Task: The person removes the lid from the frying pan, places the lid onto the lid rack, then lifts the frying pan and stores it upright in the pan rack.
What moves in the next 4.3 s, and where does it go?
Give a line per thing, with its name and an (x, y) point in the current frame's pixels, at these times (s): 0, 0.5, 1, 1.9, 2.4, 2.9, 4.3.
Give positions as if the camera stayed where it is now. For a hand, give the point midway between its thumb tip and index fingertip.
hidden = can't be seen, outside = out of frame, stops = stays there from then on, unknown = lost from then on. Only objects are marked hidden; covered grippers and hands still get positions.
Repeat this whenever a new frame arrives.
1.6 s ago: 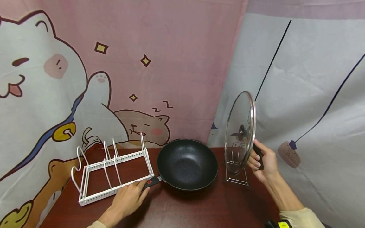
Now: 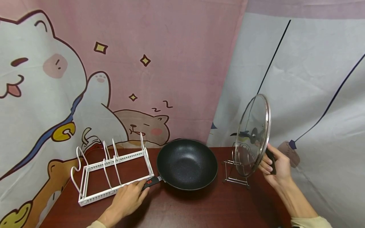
glass pan lid with black handle: (254, 136) (258, 137) (261, 138) (265, 138) (266, 138) (267, 139) (268, 140)
left hand: (151, 186) (151, 185) (154, 181) (167, 174) (177, 172) (187, 169) (225, 167)
right hand: (270, 146) (274, 148) (279, 150) (279, 148) (279, 149) stops

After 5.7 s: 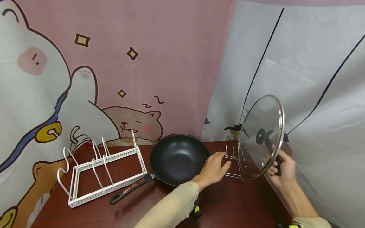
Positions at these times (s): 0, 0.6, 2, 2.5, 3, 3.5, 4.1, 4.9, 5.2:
glass pan lid with black handle: (261, 137) (260, 138) (255, 141) (254, 141) (253, 143) (251, 143) (250, 145) stops
right hand: (274, 147) (273, 149) (268, 151) (267, 151) (266, 152) (264, 152) (263, 154) stops

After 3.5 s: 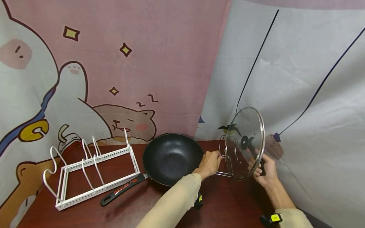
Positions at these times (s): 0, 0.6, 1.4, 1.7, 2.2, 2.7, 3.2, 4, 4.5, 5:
left hand: (226, 159) (226, 159) (226, 159) (226, 159) (226, 159) (225, 159) (226, 159) (225, 157) (223, 156) (217, 155)

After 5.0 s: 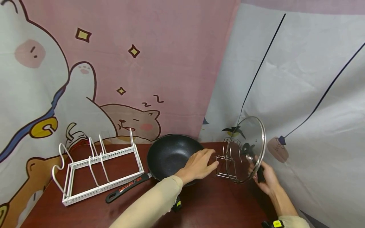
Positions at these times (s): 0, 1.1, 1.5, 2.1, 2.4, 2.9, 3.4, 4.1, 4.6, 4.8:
left hand: (221, 157) (209, 164) (202, 167) (189, 170) (182, 170) (166, 170) (151, 174) (142, 179) (141, 182) (141, 183)

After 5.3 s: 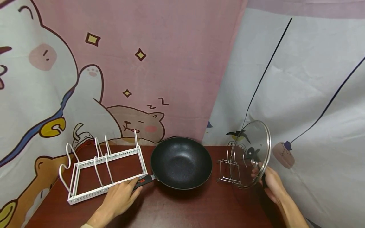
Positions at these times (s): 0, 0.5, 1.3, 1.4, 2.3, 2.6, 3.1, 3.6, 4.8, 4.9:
right hand: (261, 165) (263, 165) (280, 159) (281, 158) (274, 150) (262, 151) (235, 156) (217, 162) (207, 176) (207, 176)

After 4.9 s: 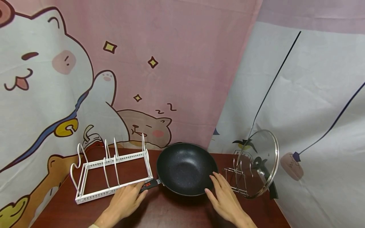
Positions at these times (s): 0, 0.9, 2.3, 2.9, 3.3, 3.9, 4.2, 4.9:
left hand: (149, 189) (149, 189) (151, 197) (153, 200) (154, 202) (156, 204) (157, 204) (160, 207)

